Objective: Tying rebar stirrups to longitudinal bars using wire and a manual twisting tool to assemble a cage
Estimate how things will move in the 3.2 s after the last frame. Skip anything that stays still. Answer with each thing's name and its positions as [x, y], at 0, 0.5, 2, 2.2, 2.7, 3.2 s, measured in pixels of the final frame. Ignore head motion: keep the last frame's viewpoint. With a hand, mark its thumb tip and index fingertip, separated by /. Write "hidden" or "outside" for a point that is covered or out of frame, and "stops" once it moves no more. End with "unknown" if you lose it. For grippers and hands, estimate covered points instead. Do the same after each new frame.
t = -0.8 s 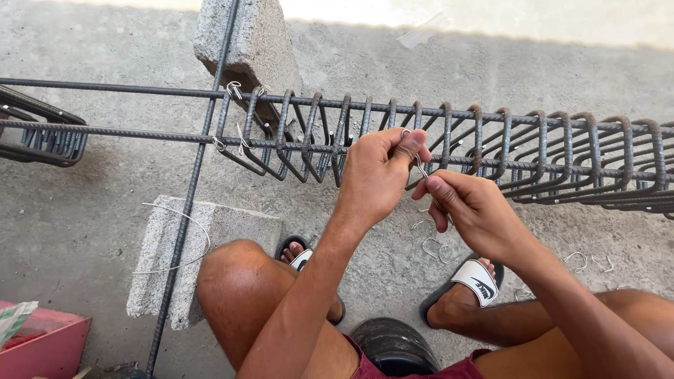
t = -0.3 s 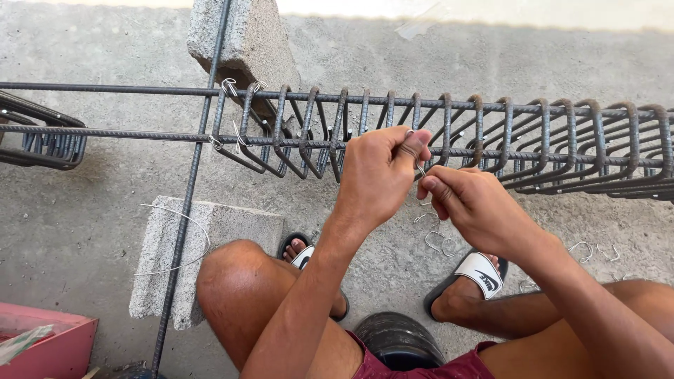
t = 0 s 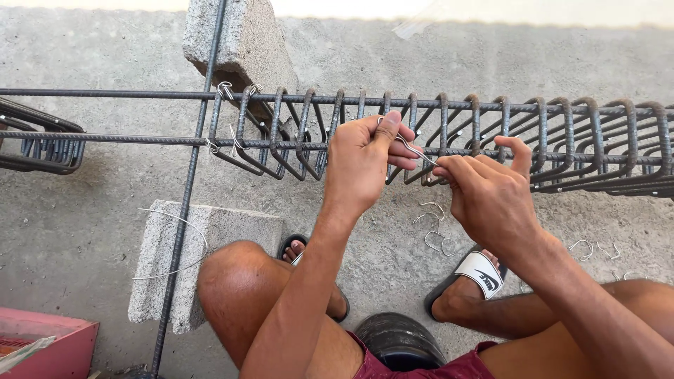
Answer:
short bent silver tie wire: [417, 152] [417, 151] [419, 149] [422, 151] [413, 158] [434, 163]
left hand: [392, 115]/[413, 142] [391, 117]/[412, 141] [405, 132]/[425, 161] [412, 132]/[421, 168] [410, 136]/[399, 178] [424, 137]/[404, 173]
right hand: [439, 165]/[440, 168] [437, 167]/[434, 168] [441, 153]/[418, 152] [442, 151]/[425, 156] [428, 175]/[414, 168] [443, 171]/[429, 198]

